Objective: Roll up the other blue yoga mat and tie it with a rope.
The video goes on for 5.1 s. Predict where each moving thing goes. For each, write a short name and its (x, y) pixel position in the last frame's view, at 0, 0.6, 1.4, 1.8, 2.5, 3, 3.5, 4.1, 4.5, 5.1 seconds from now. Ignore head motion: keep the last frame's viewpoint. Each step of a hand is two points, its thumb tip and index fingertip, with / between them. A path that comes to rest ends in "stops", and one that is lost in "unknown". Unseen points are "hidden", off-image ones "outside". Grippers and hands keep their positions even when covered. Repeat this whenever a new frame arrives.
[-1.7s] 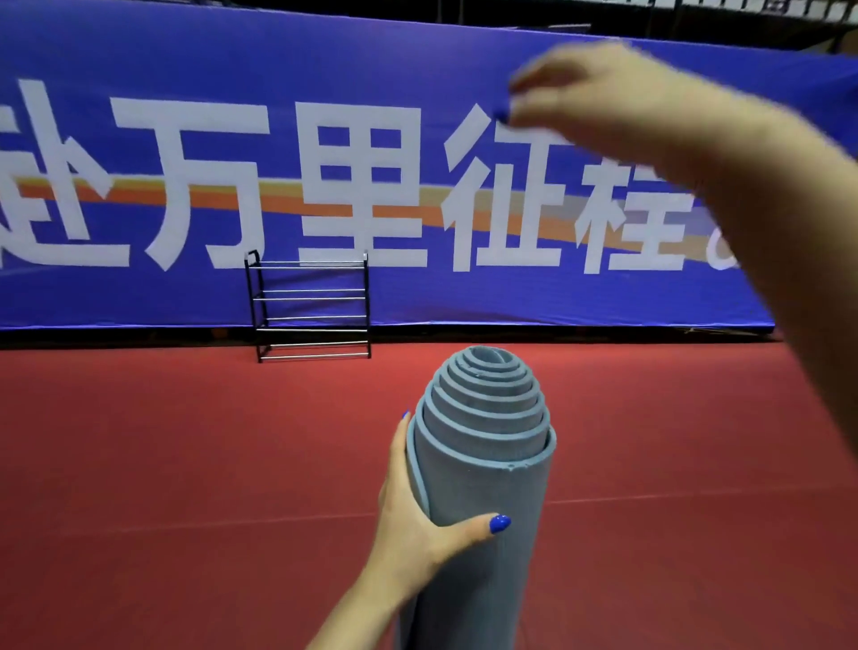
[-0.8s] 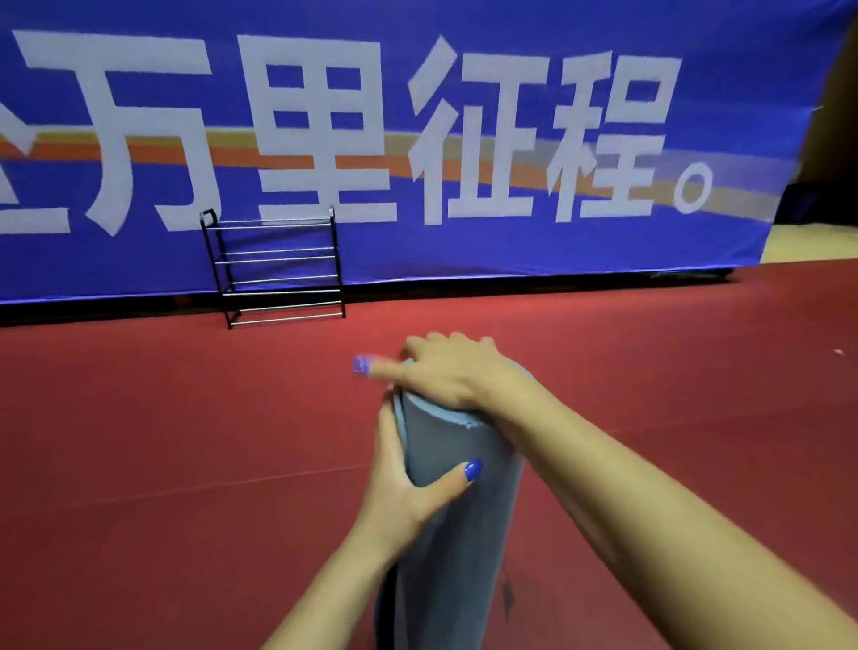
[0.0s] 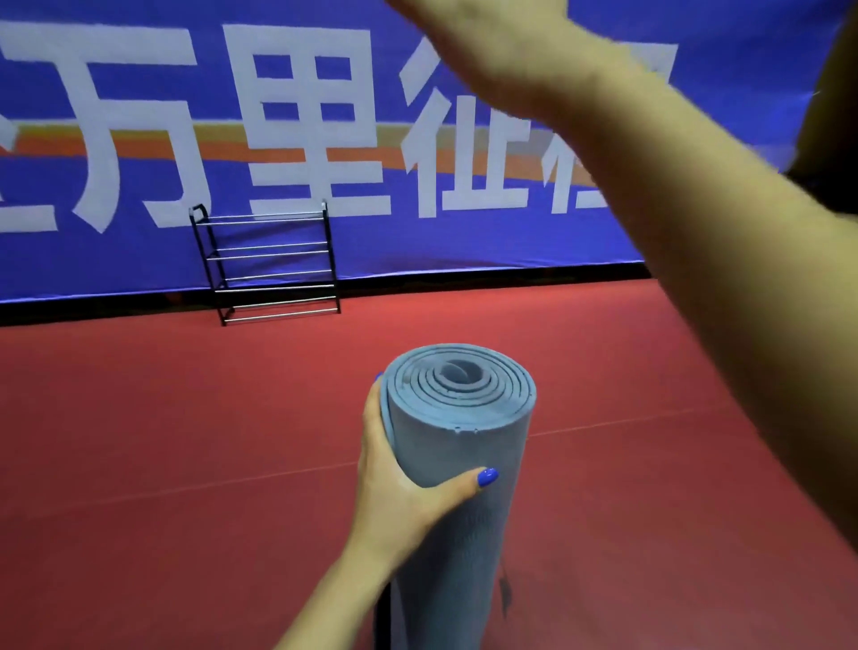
grey-blue rolled yoga mat: (450, 516) (498, 537) (756, 585) (838, 623) (780, 577) (578, 509) (541, 481) (535, 468) (541, 472) (548, 469)
black rope loop: hidden hidden outside outside outside (731, 627) (552, 412) (556, 377) (556, 353) (544, 361)
left hand: (495, 483)/(394, 367) (560, 486)/(456, 363) (833, 618)/(697, 435) outside/(821, 489) outside/(738, 439) (627, 443)/(544, 347) (595, 434)/(535, 332) (618, 462)/(441, 347) (603, 472)/(512, 367) (608, 482)/(513, 371)
right hand: (392, 9)/outside (437, 295)/(444, 240) outside outside outside (686, 542)/(691, 551) (530, 318)/(525, 336) (492, 340)/(502, 353) (531, 334)/(525, 323) (587, 376)/(586, 383)

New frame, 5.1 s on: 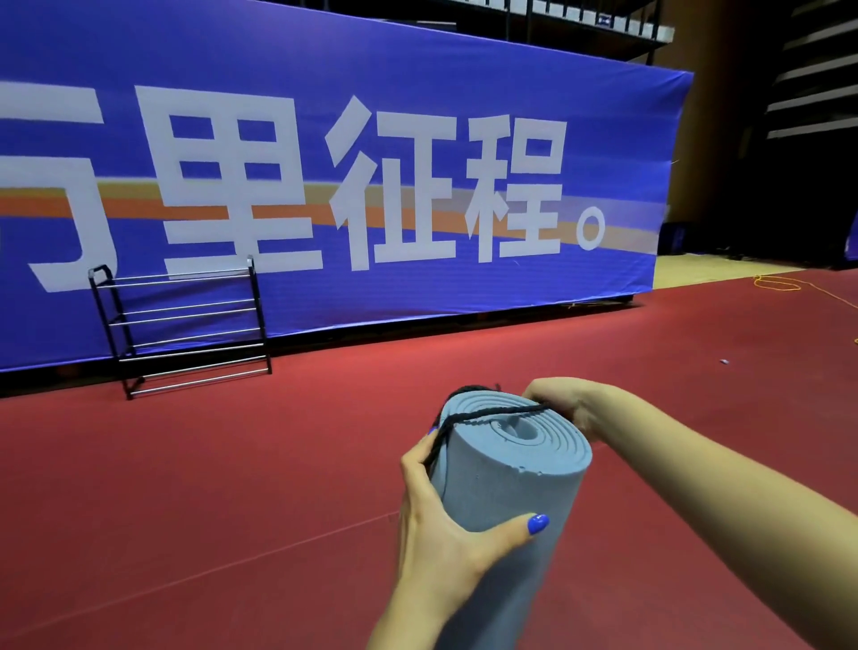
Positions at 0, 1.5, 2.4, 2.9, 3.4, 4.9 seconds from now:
grey-blue rolled yoga mat: (493, 536) (482, 544) (458, 531) (442, 524) (464, 537) (420, 582)
black rope loop: (480, 413) (493, 414) (452, 402) (428, 437) (455, 498) (416, 521)
left hand: (554, 542)/(449, 429) (531, 504)/(434, 430) (495, 480)/(404, 424) (482, 476)/(394, 423) (484, 494)/(407, 436) (348, 497)/(355, 508)
right hand: (524, 422)/(524, 430) (566, 437)/(575, 428) (480, 382)/(503, 411) (468, 430)/(470, 437) (457, 476)/(516, 368) (478, 512)/(452, 490)

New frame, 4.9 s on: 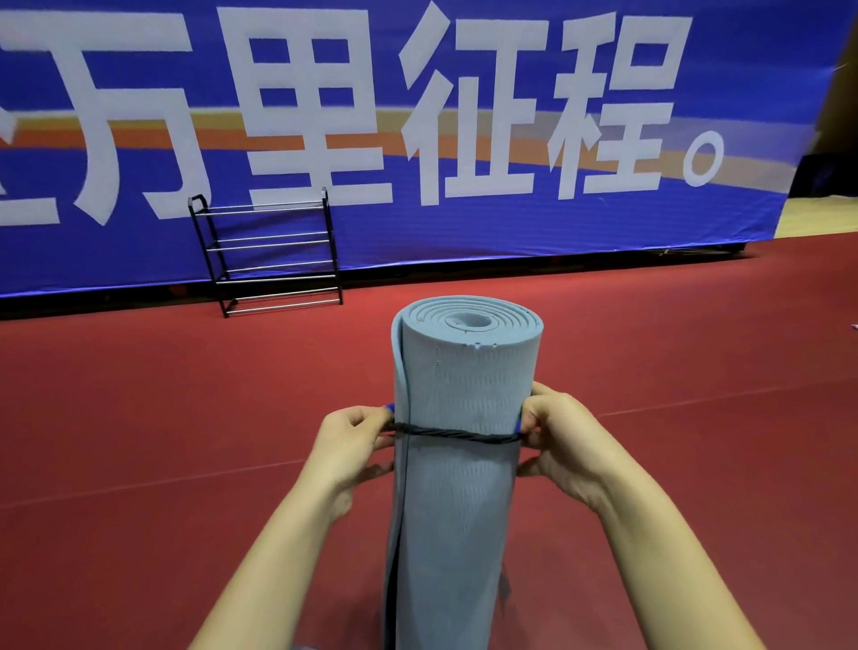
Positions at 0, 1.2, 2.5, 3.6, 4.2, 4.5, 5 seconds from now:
black rope loop: (456, 434) (457, 454) (462, 474) (467, 485) (461, 501) (458, 540) (457, 568)
left hand: (393, 406)/(400, 416) (377, 449)/(382, 428) (402, 457)/(407, 410) (422, 468)/(423, 426) (406, 487)/(426, 467) (393, 504)/(419, 470) (392, 519)/(421, 475)
right hand: (520, 434)/(495, 409) (517, 437)/(515, 420) (513, 461)/(500, 415) (510, 471)/(503, 435) (508, 487)/(489, 476) (510, 482)/(508, 477) (527, 403)/(520, 411)

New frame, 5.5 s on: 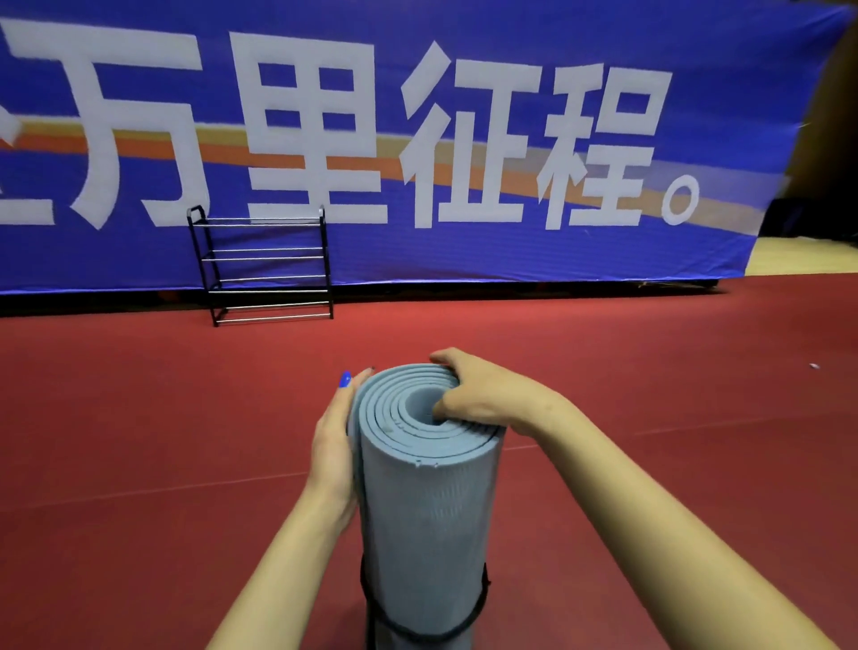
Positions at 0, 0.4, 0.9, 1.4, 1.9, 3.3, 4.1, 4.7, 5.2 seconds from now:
grey-blue rolled yoga mat: (426, 529) (433, 486) (431, 438) (359, 323) (199, 153) (190, 70) (209, 148) (220, 145) (220, 207)
black rope loop: (426, 633) (433, 552) (428, 481) (340, 419) (127, 162) hidden hidden hidden hidden
left hand: (365, 376)/(387, 373) (426, 362)/(420, 337) (422, 328)/(410, 318) (156, 173)/(175, 229) (126, 18)/(194, 101) (158, 51)/(171, 72) (185, 126)/(190, 138) (193, 144)/(196, 149) (190, 160)/(191, 166)
right hand: (427, 411)/(421, 360) (435, 371)/(429, 347) (432, 344)/(476, 308) (345, 155)/(376, 207) outside/(201, 1) (180, 22)/(188, 25) (194, 103)/(209, 114) (215, 110)/(228, 121) (224, 177)/(229, 183)

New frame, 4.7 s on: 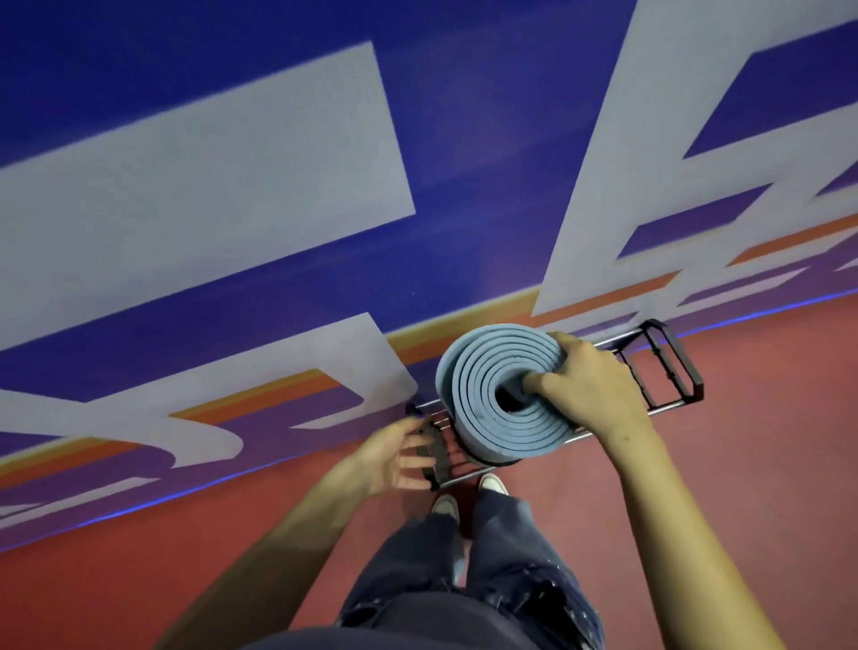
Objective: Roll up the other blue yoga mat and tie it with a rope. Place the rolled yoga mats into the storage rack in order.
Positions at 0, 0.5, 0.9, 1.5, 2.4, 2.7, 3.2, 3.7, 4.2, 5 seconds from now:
grey-blue rolled yoga mat: (500, 399) (474, 446) (448, 450) (459, 424) stops
left hand: (424, 420)/(439, 429) (404, 415)/(408, 420) (423, 442)/(429, 441) (386, 448)/(391, 450) outside unknown
right hand: (521, 381)/(531, 350) (488, 410)/(479, 384) (462, 410)/(458, 396) (476, 481)/(505, 468) outside unknown

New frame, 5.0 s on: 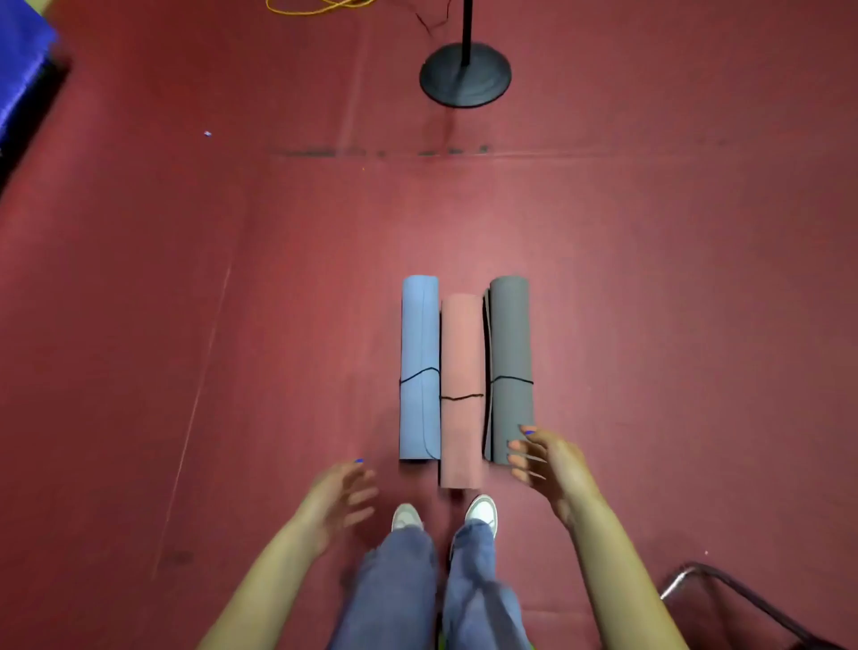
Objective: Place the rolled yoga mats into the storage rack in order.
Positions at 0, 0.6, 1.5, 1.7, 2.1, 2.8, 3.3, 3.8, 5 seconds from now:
light blue rolled yoga mat with black tie: (420, 369) (420, 369) (349, 421) (250, 538) outside outside hidden hidden hidden
left hand: (359, 467)/(370, 464) (414, 443)/(416, 465) (323, 420)/(338, 457) (218, 551)/(217, 590) outside unknown
right hand: (527, 439)/(516, 430) (484, 451)/(479, 445) (407, 503)/(404, 503) (335, 524)/(324, 530) outside outside outside unknown

